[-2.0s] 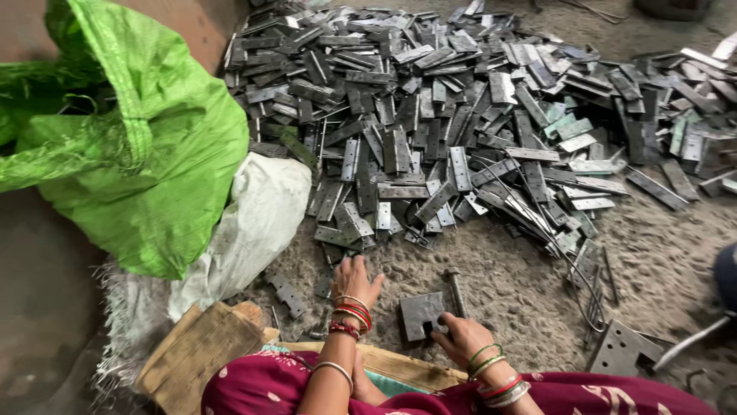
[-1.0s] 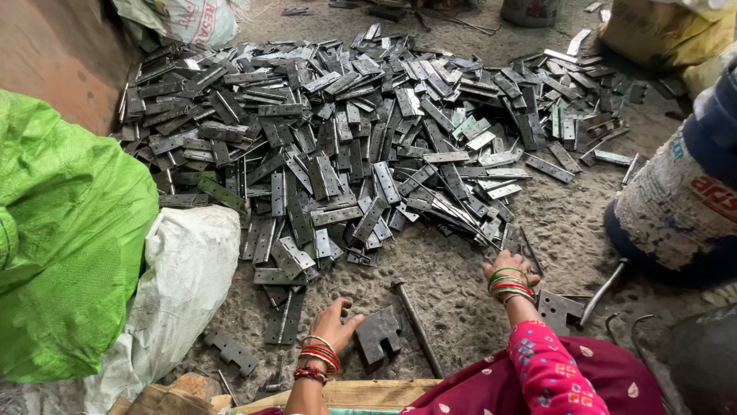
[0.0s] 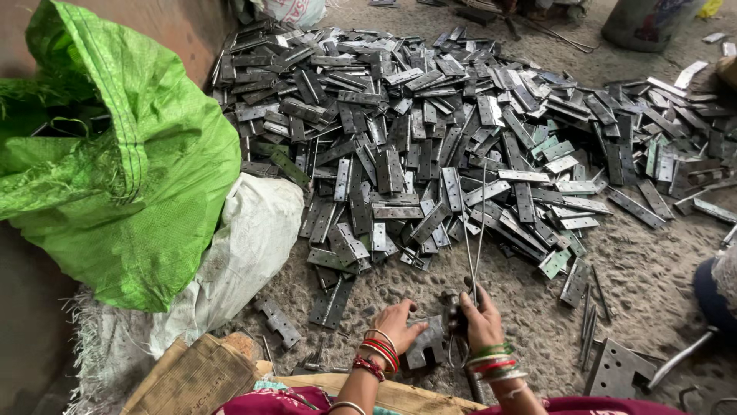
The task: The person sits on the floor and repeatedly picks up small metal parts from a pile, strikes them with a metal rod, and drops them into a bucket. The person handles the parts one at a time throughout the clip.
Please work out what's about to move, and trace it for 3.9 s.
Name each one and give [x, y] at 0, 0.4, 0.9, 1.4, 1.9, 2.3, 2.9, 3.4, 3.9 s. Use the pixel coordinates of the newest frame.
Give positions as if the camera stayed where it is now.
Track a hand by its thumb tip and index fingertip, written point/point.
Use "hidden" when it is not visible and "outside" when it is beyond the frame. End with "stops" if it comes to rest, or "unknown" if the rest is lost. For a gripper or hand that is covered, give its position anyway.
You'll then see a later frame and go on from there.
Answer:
bent wire rake: [473, 265] [435, 200] [435, 188] [480, 287] [438, 248] [399, 202] [447, 281] [431, 237] [418, 230]
left hand: [427, 325]/[411, 309] [426, 320]/[410, 302] [423, 320]/[405, 304] [424, 323]/[407, 309] [424, 321]/[406, 309] [421, 318]/[403, 306] [418, 312]/[400, 303] stops
right hand: [464, 295]/[465, 279] [440, 224]/[448, 203] [440, 215]/[441, 193] [490, 327]/[494, 297] [445, 290]/[451, 261] [401, 226]/[396, 212] [469, 335]/[458, 317] [438, 282]/[442, 253] [420, 263]/[422, 240]

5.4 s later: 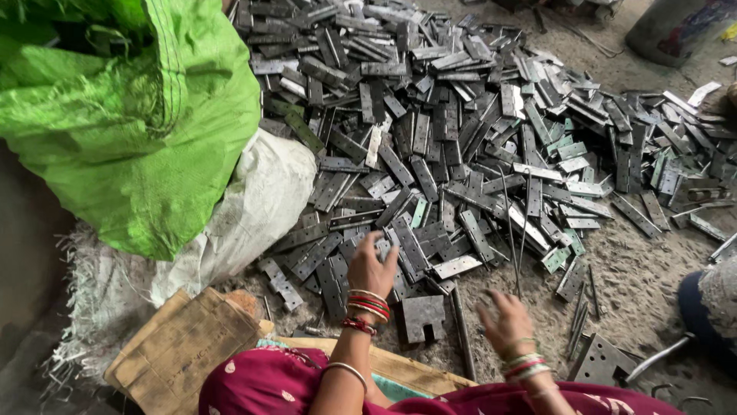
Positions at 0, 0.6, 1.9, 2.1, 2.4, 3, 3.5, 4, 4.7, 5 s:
stack of steel hinges: [383, 247] [339, 233] [363, 252] [362, 251] [366, 251] [366, 252] [369, 255] [383, 266] [368, 255] [369, 253]
green-backed steel hinge: hidden hidden [404, 229] [409, 229] [421, 216] [379, 247] hidden hidden hidden hidden
dark steel hinge: hidden hidden hidden hidden hidden hidden [421, 243] [405, 263] [376, 248] hidden
dark steel hinge: hidden hidden hidden hidden hidden hidden hidden hidden [426, 280] [437, 247]
left hand: [395, 248]/[380, 239] [348, 221]/[348, 217] [362, 227]/[363, 228] [362, 230]/[363, 229] [368, 227]/[364, 230] [370, 237]/[368, 233] [371, 235]/[368, 234] [388, 239]/[372, 249] [360, 235]/[351, 232] [359, 231]/[342, 249]
right hand: [477, 309]/[488, 291] [376, 276]/[396, 263] [405, 248]/[420, 245] [417, 241]/[426, 239] [423, 225]/[420, 224] [410, 270]/[414, 250] [424, 243]/[428, 245] [424, 262]/[424, 253] [386, 287]/[388, 270] [439, 247]/[449, 246]

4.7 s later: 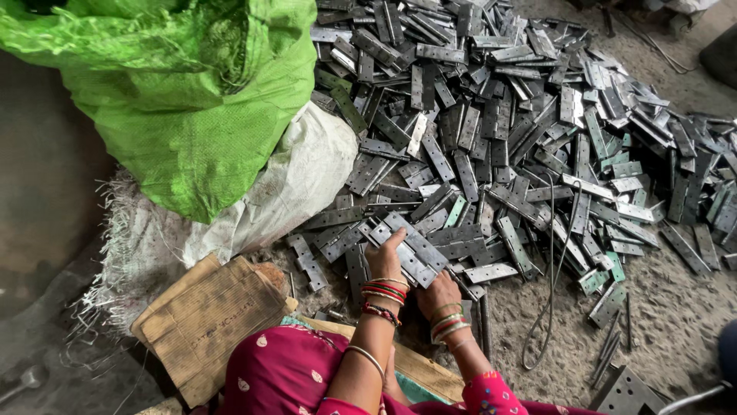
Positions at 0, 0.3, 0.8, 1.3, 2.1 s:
stack of steel hinges: [405, 248] [406, 246] [414, 250] [408, 244] [422, 247]
dark steel hinge: [458, 282] [478, 250] [418, 245] [413, 241] hidden
shiny steel hinge: hidden hidden hidden [468, 249] [427, 245]
left hand: [401, 227]/[390, 221] [400, 222]/[377, 237] [418, 231]/[408, 222] [410, 225]/[390, 230] [428, 237]/[422, 231]
right hand: [415, 283]/[420, 266] [480, 251]/[491, 251] [463, 230]/[472, 219] [453, 250]/[461, 242] [495, 271]/[492, 253]

